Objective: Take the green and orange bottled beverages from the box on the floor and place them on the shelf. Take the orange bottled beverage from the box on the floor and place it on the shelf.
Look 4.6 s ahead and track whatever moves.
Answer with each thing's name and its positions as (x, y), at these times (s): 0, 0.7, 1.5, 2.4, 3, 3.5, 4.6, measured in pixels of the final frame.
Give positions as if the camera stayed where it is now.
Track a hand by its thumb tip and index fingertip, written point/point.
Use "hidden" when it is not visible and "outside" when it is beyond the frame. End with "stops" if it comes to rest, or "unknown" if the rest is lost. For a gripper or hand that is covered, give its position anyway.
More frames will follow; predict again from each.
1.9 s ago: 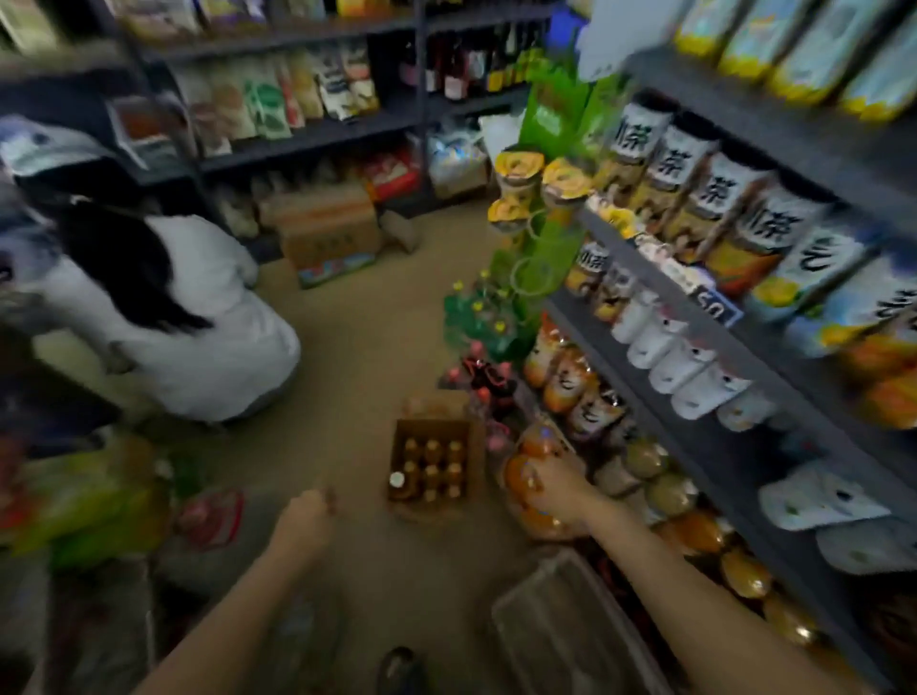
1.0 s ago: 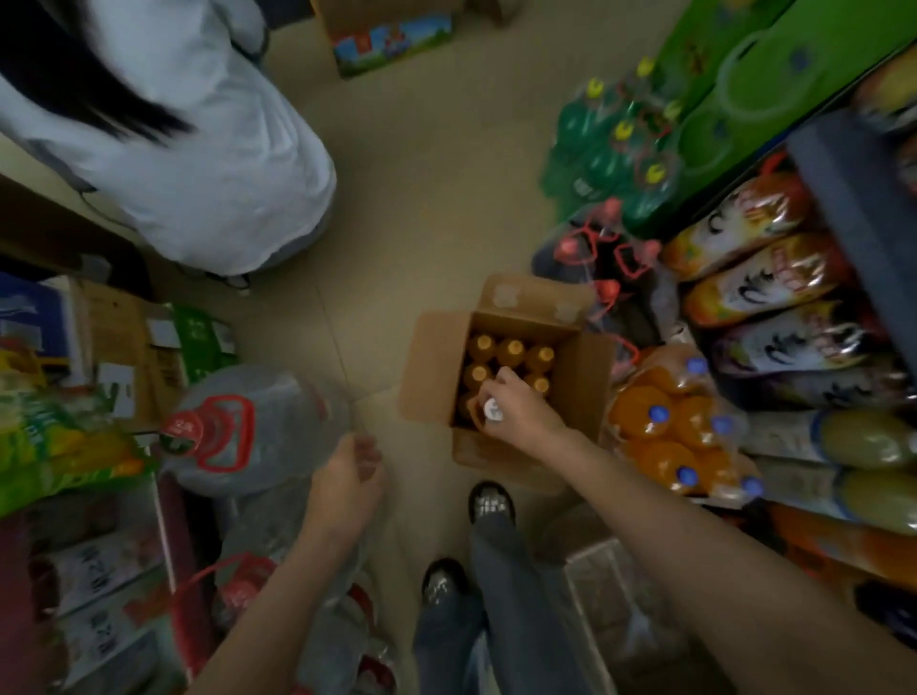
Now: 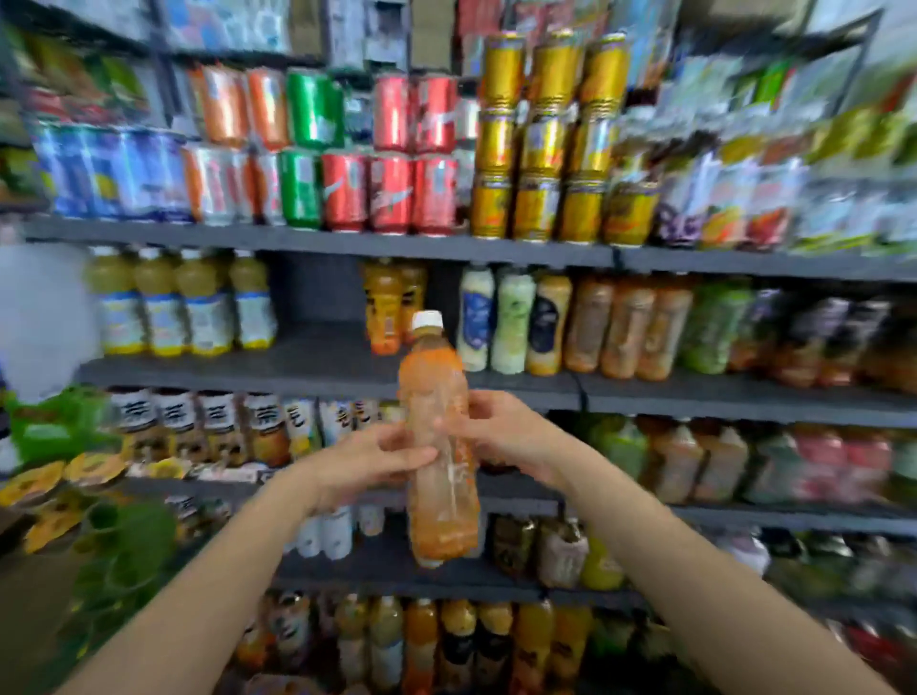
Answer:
white-capped orange drink bottle: (437, 444) (759, 334) (717, 317) hidden hidden hidden hidden
left hand: (452, 459)/(450, 446) (634, 375)/(624, 356) (627, 359)/(623, 341) outside outside outside outside
right hand: (427, 428)/(431, 421) (721, 341)/(751, 339) (697, 351)/(708, 338) outside outside outside outside

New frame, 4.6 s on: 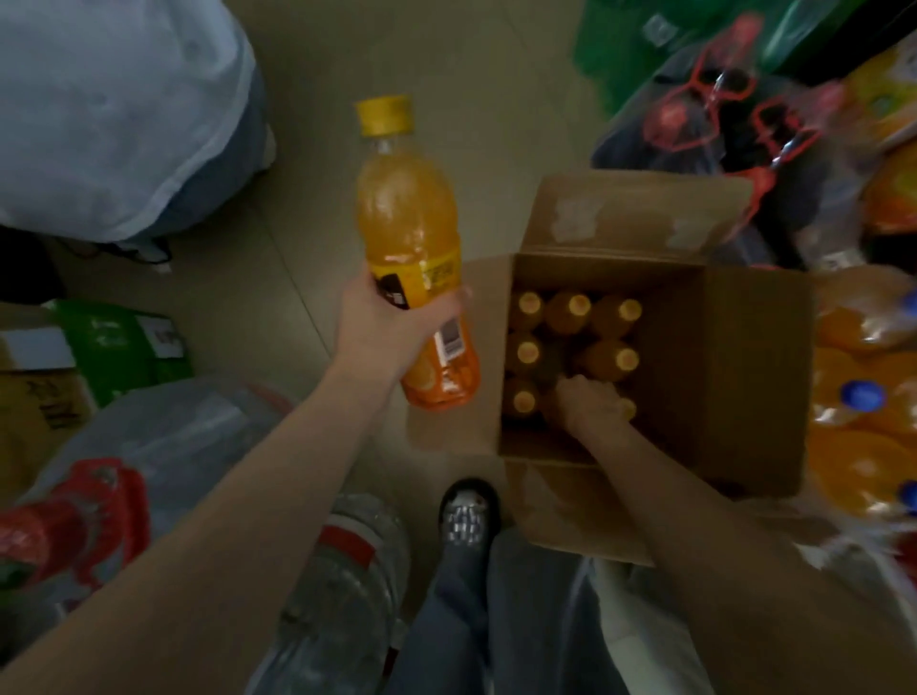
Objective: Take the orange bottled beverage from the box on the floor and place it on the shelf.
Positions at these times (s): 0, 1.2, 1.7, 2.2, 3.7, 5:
yellow-capped orange juice bottle: (524, 354) hidden hidden hidden hidden (547, 342)

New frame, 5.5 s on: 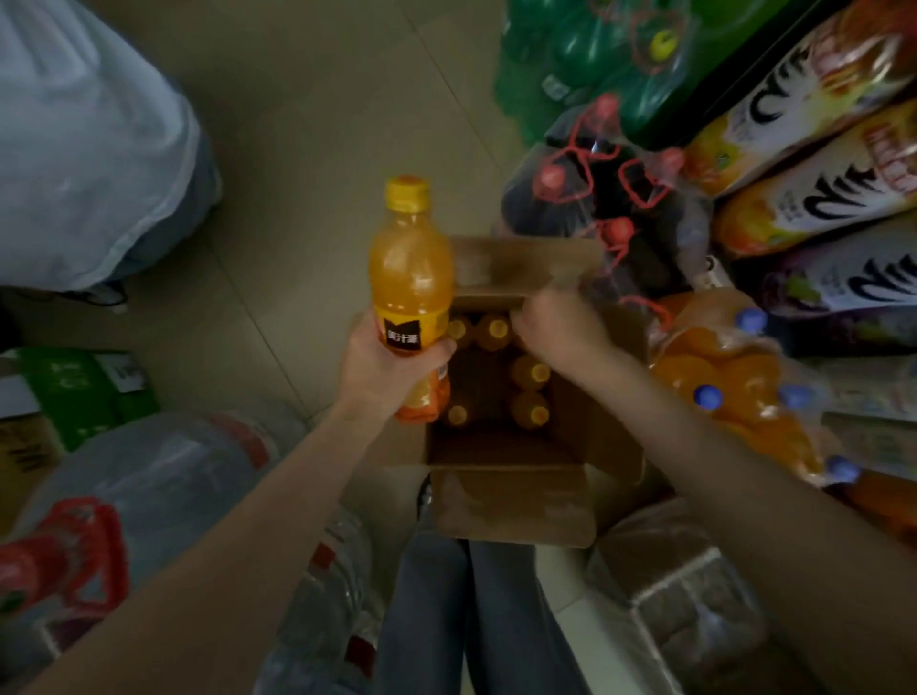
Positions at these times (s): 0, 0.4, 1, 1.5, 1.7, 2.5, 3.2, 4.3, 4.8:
yellow-capped orange juice bottle: (411, 301) (444, 349) hidden hidden hidden hidden hidden hidden hidden
left hand: (453, 347)/(423, 318) (467, 395)/(445, 358) unknown
right hand: (508, 304)/(517, 325) (523, 388)/(514, 372) unknown

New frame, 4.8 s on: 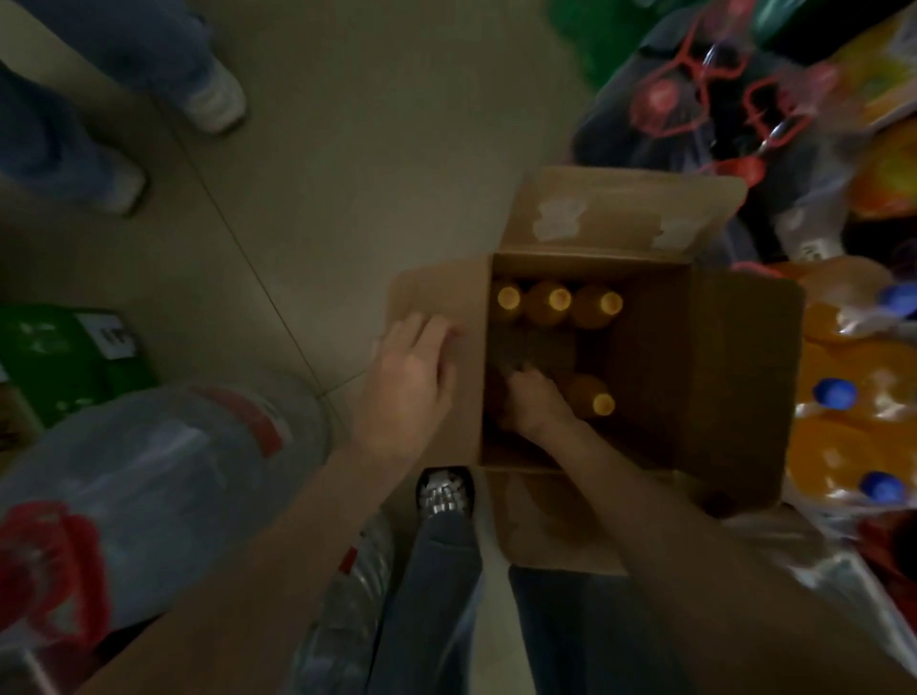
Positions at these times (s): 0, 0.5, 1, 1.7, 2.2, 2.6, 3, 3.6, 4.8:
yellow-capped orange juice bottle: (504, 397) (563, 303) (518, 274) hidden hidden hidden hidden hidden hidden
left hand: (441, 362)/(452, 333) (576, 377)/(535, 272) (539, 308)/(494, 244) unknown
right hand: (499, 410)/(498, 370) (621, 216)/(612, 197) (581, 400)/(573, 377) unknown

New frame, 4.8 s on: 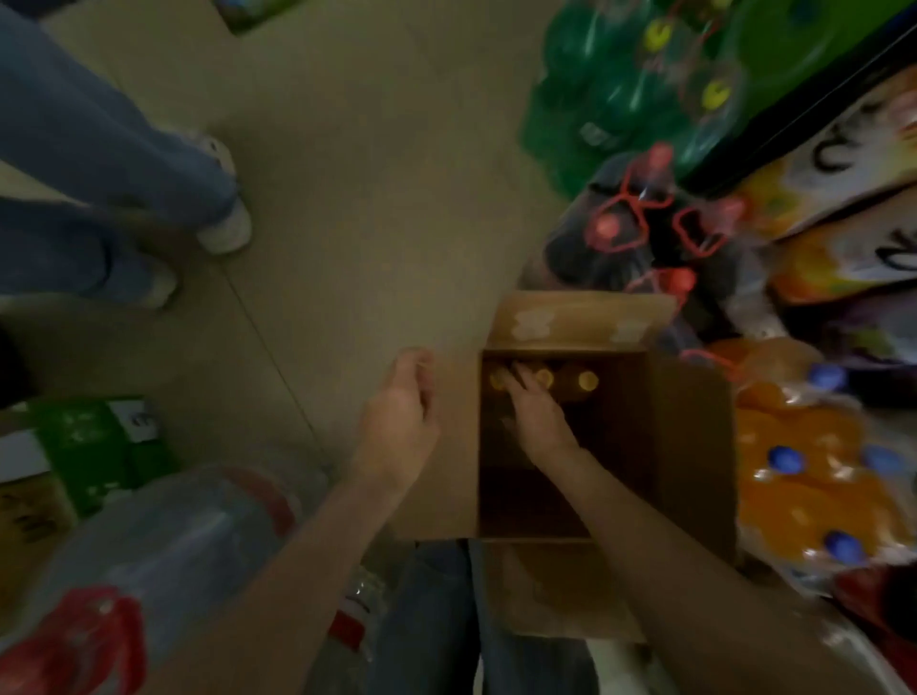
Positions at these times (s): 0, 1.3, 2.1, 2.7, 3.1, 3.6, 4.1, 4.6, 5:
yellow-capped orange juice bottle: (500, 380) (431, 349) hidden hidden hidden hidden hidden hidden hidden
yellow-capped orange juice bottle: (543, 380) (536, 424) hidden hidden hidden hidden hidden hidden hidden
left hand: (427, 389)/(430, 358) (477, 368)/(425, 321) unknown
right hand: (508, 413)/(500, 363) (538, 435)/(543, 394) unknown

